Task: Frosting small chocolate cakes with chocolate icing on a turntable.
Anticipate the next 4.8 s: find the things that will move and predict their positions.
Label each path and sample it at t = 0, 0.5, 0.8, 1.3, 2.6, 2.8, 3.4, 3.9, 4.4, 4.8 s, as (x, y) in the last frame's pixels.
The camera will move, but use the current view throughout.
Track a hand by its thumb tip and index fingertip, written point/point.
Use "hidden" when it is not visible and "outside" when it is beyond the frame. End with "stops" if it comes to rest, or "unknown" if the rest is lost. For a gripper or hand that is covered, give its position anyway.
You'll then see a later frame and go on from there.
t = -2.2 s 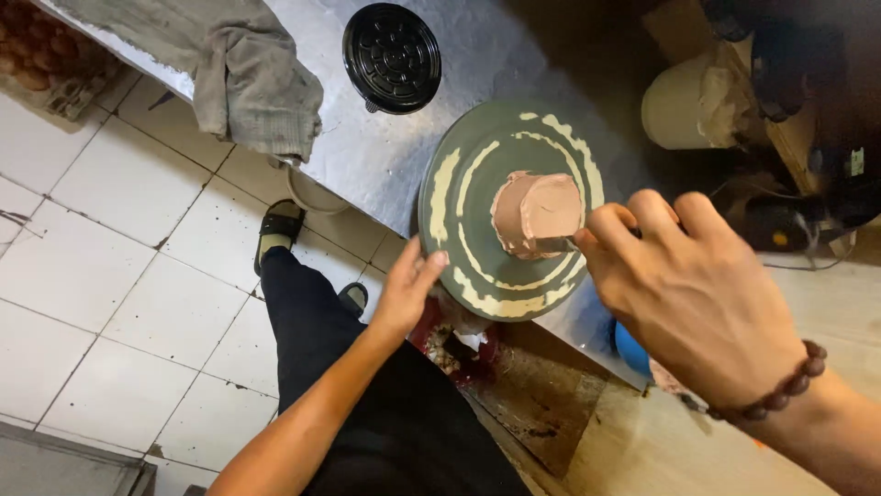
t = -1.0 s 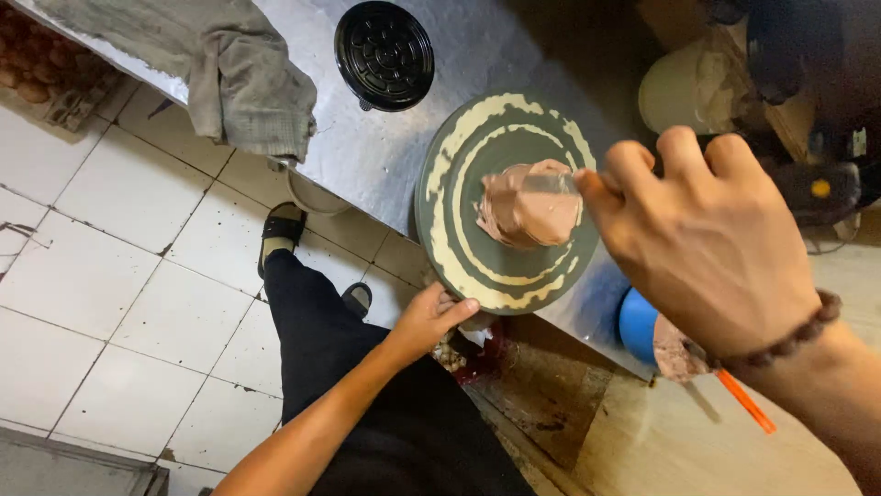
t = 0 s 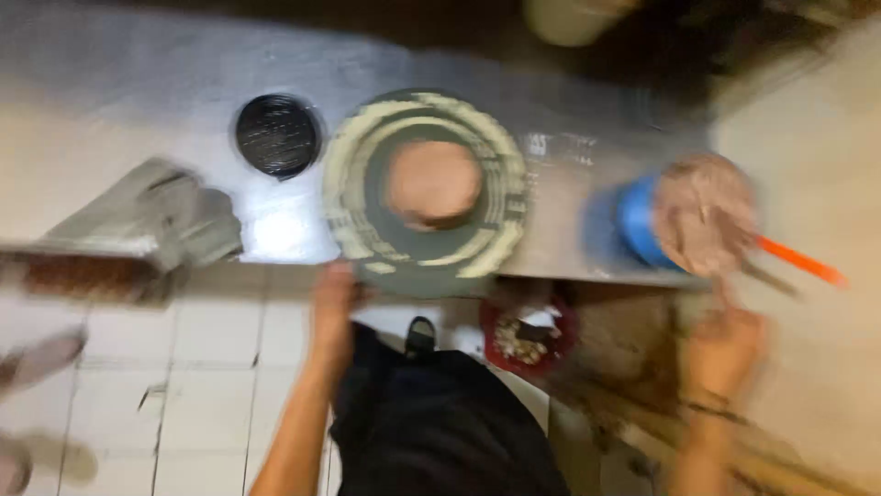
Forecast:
round green cake turntable with worn paint: (425, 193) (372, 184) (400, 189) stops
small chocolate-frosted cake: (432, 182) (370, 174) (396, 182) stops
metal icing spatula with black handle: (723, 287) (609, 301) (508, 255) (480, 255) (465, 256) (464, 255) (459, 255) stops
left hand: (339, 277)/(351, 271) (305, 267)/(307, 258) (363, 279)/(368, 291) (348, 272)/(357, 277) (387, 284)/(395, 294) (383, 279)/(390, 294) (351, 265)/(359, 261) (377, 279)/(374, 300) (382, 288)/(388, 291) (421, 314)/(427, 308)
right hand: (713, 310)/(716, 291) (611, 362)/(623, 325) (532, 309)/(526, 272) (508, 311)/(497, 275) (491, 313)/(482, 275) (489, 310)/(481, 272) (484, 312)/(476, 273) (482, 312)/(476, 273) (483, 311)/(476, 272) (477, 314)/(469, 274)

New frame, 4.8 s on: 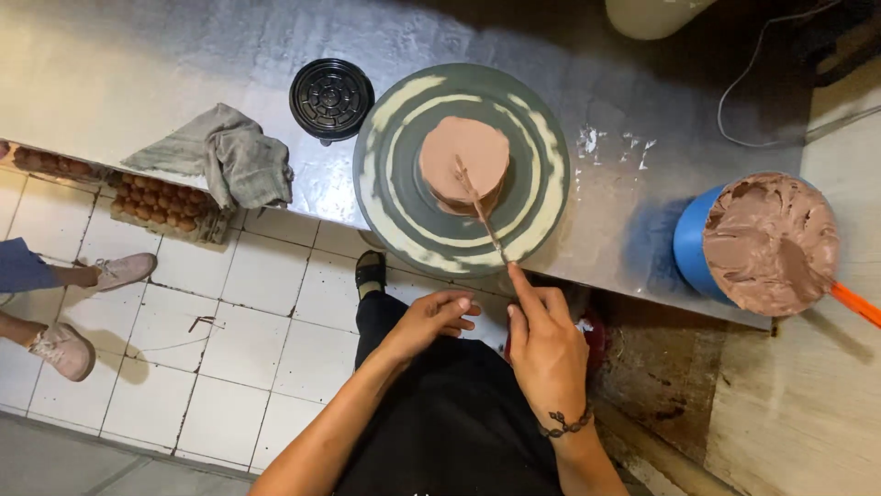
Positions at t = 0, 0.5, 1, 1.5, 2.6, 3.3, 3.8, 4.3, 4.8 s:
round green cake turntable with worn paint: (461, 171) (456, 183) (433, 187) (464, 173) (459, 174) (462, 169) (455, 169) (459, 170) (466, 170)
small chocolate-frosted cake: (464, 163) (459, 173) (433, 182) (481, 169) (478, 161) (484, 160) (477, 160) (480, 160) (488, 155)
metal icing spatula with black handle: (498, 248) (726, 310) (715, 360) (599, 160) (422, 162) (416, 166) stops
left hand: (462, 301)/(472, 298) (378, 265)/(402, 250) (391, 275)/(414, 267) (455, 276)/(468, 268) (420, 248)/(435, 228) (427, 241)/(440, 230) (418, 237)/(430, 219) (427, 241)/(442, 227) (451, 263)/(480, 257)
right hand: (512, 307)/(510, 265) (648, 333)/(687, 311) (698, 403)/(716, 380) (651, 199)/(657, 188) (437, 166)/(455, 136) (437, 155)/(447, 136) (434, 162)/(426, 133) (437, 160)/(434, 131) (434, 155)/(429, 128)

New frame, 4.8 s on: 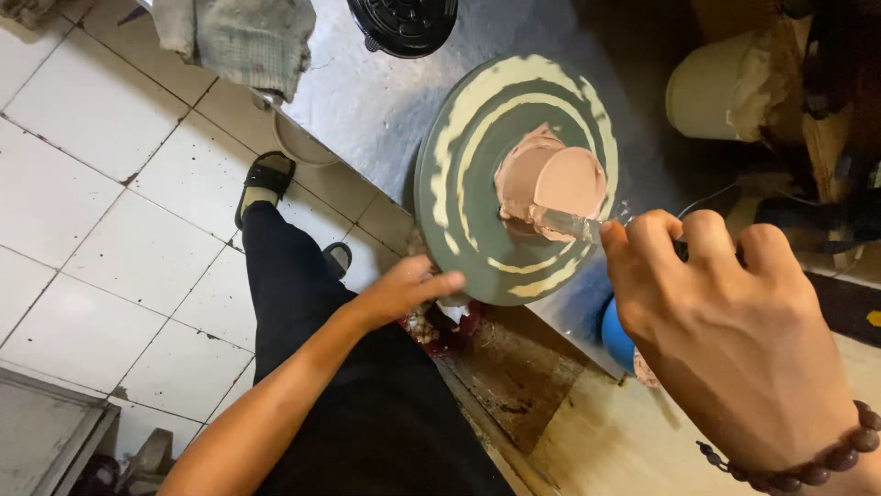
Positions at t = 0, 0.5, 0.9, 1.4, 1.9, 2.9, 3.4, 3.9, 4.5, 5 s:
round green cake turntable with worn paint: (518, 180) (519, 179) (517, 177) (515, 175) (514, 175) (518, 172) (521, 177) (527, 178) (533, 190) (512, 196)
small chocolate-frosted cake: (552, 187) (549, 192) (547, 190) (548, 188) (549, 183) (547, 186) (553, 190) (557, 186) (558, 193) (539, 202)
metal icing spatula with black handle: (597, 230) (596, 234) (596, 235) (594, 230) (596, 230) (596, 239) (599, 240) (609, 240) (604, 350) (567, 375)
left hand: (452, 271)/(467, 268) (454, 266)/(463, 250) (431, 219)/(443, 204) (418, 208)/(426, 187) (422, 216)/(413, 187) (423, 215)/(423, 188) (416, 207)/(421, 180) (436, 252)/(443, 221) (425, 270)/(426, 205) (314, 240)/(320, 204)
right hand: (641, 260)/(652, 223) (635, 268)/(671, 246) (635, 269)/(670, 252) (643, 263)/(646, 224) (640, 265)/(659, 233) (637, 273)/(660, 242) (641, 271)/(652, 239) (653, 270)/(675, 258) (639, 407)/(633, 367) (540, 405)/(570, 391)

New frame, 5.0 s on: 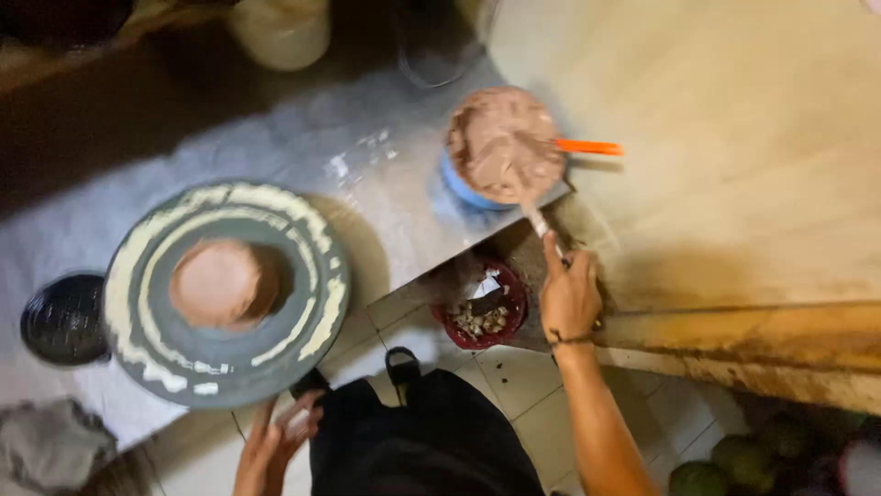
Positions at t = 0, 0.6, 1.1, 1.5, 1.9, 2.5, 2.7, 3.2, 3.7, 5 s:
round green cake turntable with worn paint: (227, 293) (227, 293) (227, 293) (227, 293) (225, 302) (225, 279) (209, 285) (208, 275) (208, 276) (218, 279)
small chocolate-frosted cake: (223, 284) (223, 284) (223, 284) (223, 284) (211, 296) (224, 269) (208, 273) (206, 262) (215, 262) (238, 262)
metal icing spatula with black handle: (538, 223) (509, 219) (517, 282) (544, 251) (521, 247) (343, 268) (340, 291) (339, 312) (342, 325) (344, 292)
left hand: (274, 424)/(280, 389) (288, 420)/(296, 389) (274, 423)/(286, 401) (279, 424)/(288, 398) (240, 403)/(256, 387) (153, 372)/(172, 355) (217, 394)/(241, 379) (195, 372)/(211, 368) (210, 372)/(235, 361) (179, 370)/(199, 358)
right hand: (559, 266)/(554, 229) (522, 229)/(519, 246) (534, 302)/(536, 304) (556, 267)/(556, 277) (538, 261)/(539, 293) (369, 284)/(368, 265) (367, 304)/(368, 288) (367, 327)/(365, 311) (373, 336)/(370, 320) (370, 308)/(373, 292)

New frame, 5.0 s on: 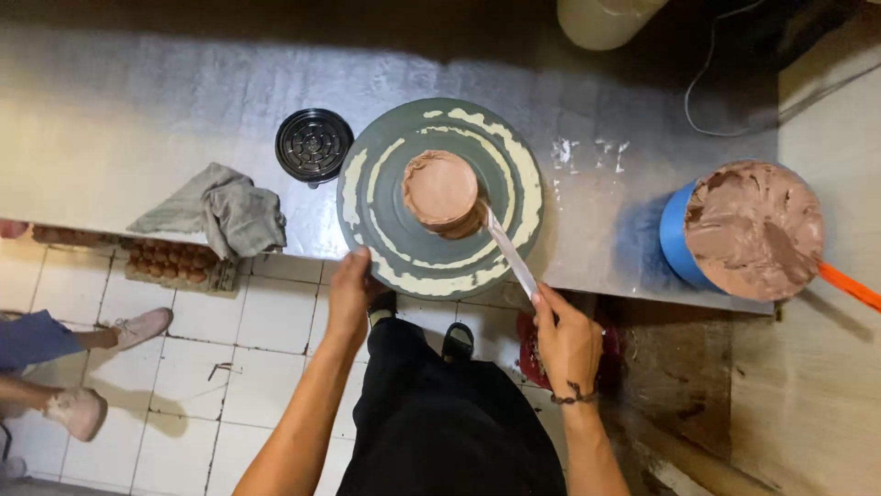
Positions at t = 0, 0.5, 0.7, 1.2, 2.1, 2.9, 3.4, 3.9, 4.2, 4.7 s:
round green cake turntable with worn paint: (439, 198) (426, 193) (422, 191) (439, 188) (427, 196) (435, 205) (447, 202) (466, 202) stops
small chocolate-frosted cake: (442, 192) (437, 183) (436, 182) (436, 182) (438, 187) (426, 198) (447, 195) (472, 192) stops
metal icing spatula with black handle: (519, 267) (493, 292) (523, 292) (679, 376) (503, 233) (703, 346) (672, 338) (543, 256) (528, 258) (504, 263)
left hand: (363, 249)/(376, 248) (373, 267)/(394, 273) (370, 270)/(395, 273) (376, 270)/(384, 267) (381, 278)/(392, 278) (370, 293)/(380, 294) (374, 276)/(380, 263) (386, 260)/(385, 236) stops
right hand: (537, 294)/(542, 282) (516, 319)/(519, 307) (547, 334)/(544, 316) (668, 423)/(692, 412) (521, 294)/(512, 250) (690, 374)/(701, 358) (646, 391)/(673, 353) (546, 324)/(549, 276) (532, 326)/(533, 276) (506, 328)/(508, 280)

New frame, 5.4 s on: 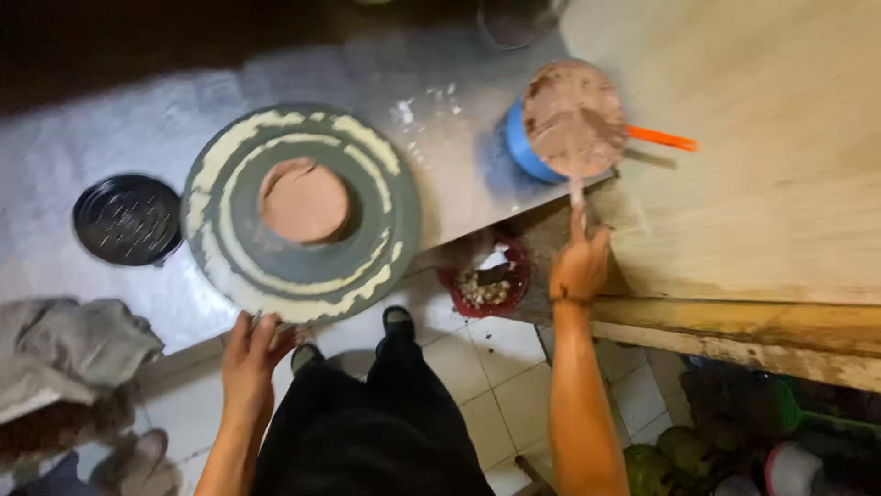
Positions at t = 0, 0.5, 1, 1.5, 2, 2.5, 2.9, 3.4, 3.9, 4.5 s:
round green cake turntable with worn paint: (301, 215) (333, 209) (331, 208) (329, 208) (330, 219) (315, 224) (331, 215) (333, 215) (330, 214) (340, 215)
small chocolate-frosted cake: (303, 201) (327, 200) (320, 201) (320, 201) (327, 206) (323, 209) (328, 209) stops
metal icing spatula with black handle: (578, 209) (458, 248) (401, 246) (378, 256) (582, 245) (577, 248) (436, 244) (399, 250) (378, 258) (575, 242)
left hand: (268, 322)/(260, 305) (257, 286)/(253, 265) (262, 292)/(258, 270) (260, 293)/(258, 271) (247, 319)/(259, 302) (276, 306)/(279, 298) (250, 286)/(241, 263) (256, 293)/(249, 272) (254, 294)/(247, 272) (228, 319)/(236, 304)
right hand: (572, 237)/(598, 221) (481, 310)/(475, 265) (425, 303)/(411, 259) (405, 317)/(391, 271) (571, 267)/(571, 257) (562, 305)/(580, 261) (459, 307)/(453, 263) (424, 306)/(411, 264) (406, 315)/(391, 272) (562, 267)/(562, 257)

